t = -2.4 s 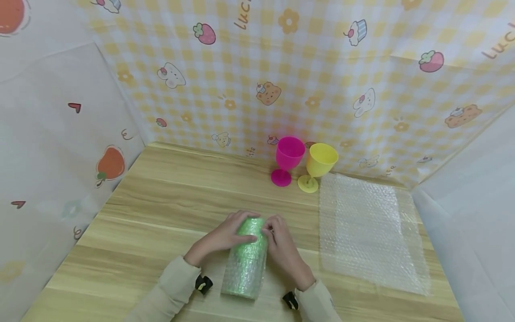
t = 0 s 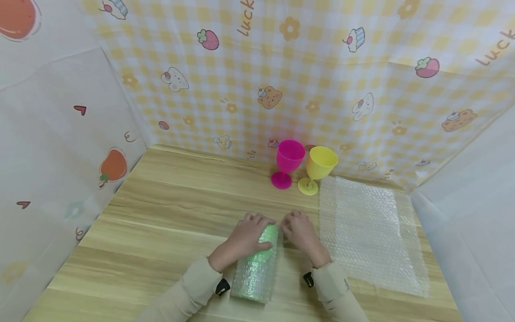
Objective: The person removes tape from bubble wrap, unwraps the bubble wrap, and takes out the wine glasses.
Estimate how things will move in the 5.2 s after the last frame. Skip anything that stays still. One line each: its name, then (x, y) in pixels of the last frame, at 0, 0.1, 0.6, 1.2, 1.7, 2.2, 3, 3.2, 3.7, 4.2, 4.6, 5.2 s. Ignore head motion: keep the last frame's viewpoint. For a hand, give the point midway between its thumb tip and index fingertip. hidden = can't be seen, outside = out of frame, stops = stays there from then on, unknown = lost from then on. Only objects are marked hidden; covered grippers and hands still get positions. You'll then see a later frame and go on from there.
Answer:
green plastic wine glass: (259, 254) (259, 254) (258, 256) (250, 256) (254, 257) (251, 256) (249, 258) (251, 257) (253, 262) (240, 258) (227, 254) (210, 255)
clear bubble wrap sheet: (256, 267) (256, 267) (256, 266) (252, 266) (255, 267) (253, 266) (252, 266) (253, 265) (258, 268) (256, 267) (248, 264) (237, 260)
left hand: (271, 235) (271, 235) (267, 235) (258, 233) (262, 235) (259, 234) (256, 233) (256, 233) (266, 243) (258, 250) (237, 245) (195, 229)
right hand: (279, 228) (281, 229) (284, 233) (278, 226) (273, 221) (282, 209) (275, 233) (270, 241) (267, 250) stops

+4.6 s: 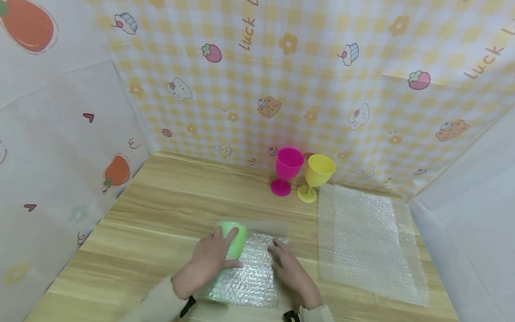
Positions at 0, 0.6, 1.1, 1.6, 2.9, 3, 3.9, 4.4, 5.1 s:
green plastic wine glass: (227, 253) (210, 253) (210, 253) (210, 253) (210, 253) (210, 253) (210, 253) (207, 253) (215, 232)
clear bubble wrap sheet: (247, 268) (236, 265) (226, 265) (227, 264) (229, 250) stops
left hand: (237, 249) (196, 233) (170, 243) (178, 240) (191, 215) (190, 214) (181, 222) (191, 280) (204, 267)
right hand: (268, 257) (267, 257) (267, 254) (268, 252) (270, 239) (269, 241) (268, 254) stops

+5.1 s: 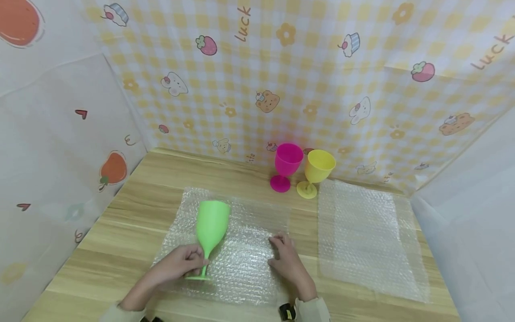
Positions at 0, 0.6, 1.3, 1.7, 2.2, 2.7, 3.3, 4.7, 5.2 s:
green plastic wine glass: (210, 233) (233, 183) (250, 180) (255, 174) (258, 165) stops
clear bubble wrap sheet: (225, 248) (223, 247) (227, 246) (226, 246) (228, 246) (224, 246) (225, 245) (275, 253) (373, 268)
left hand: (201, 266) (232, 205) (249, 189) (250, 201) (255, 199) (249, 210) (204, 295) (239, 288) (313, 289)
right hand: (267, 251) (267, 251) (267, 251) (266, 252) (267, 252) (267, 252) (285, 237) (351, 259) unknown

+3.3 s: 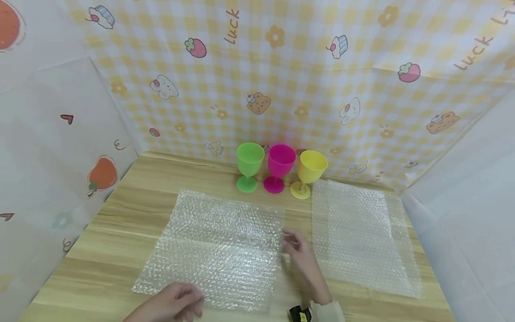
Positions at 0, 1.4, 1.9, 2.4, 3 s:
clear bubble wrap sheet: (219, 249) (269, 255) (366, 267) (376, 236) (367, 233)
left hand: (199, 300) (234, 292) (308, 290) (326, 256) (326, 265)
right hand: (279, 238) (344, 258) unknown

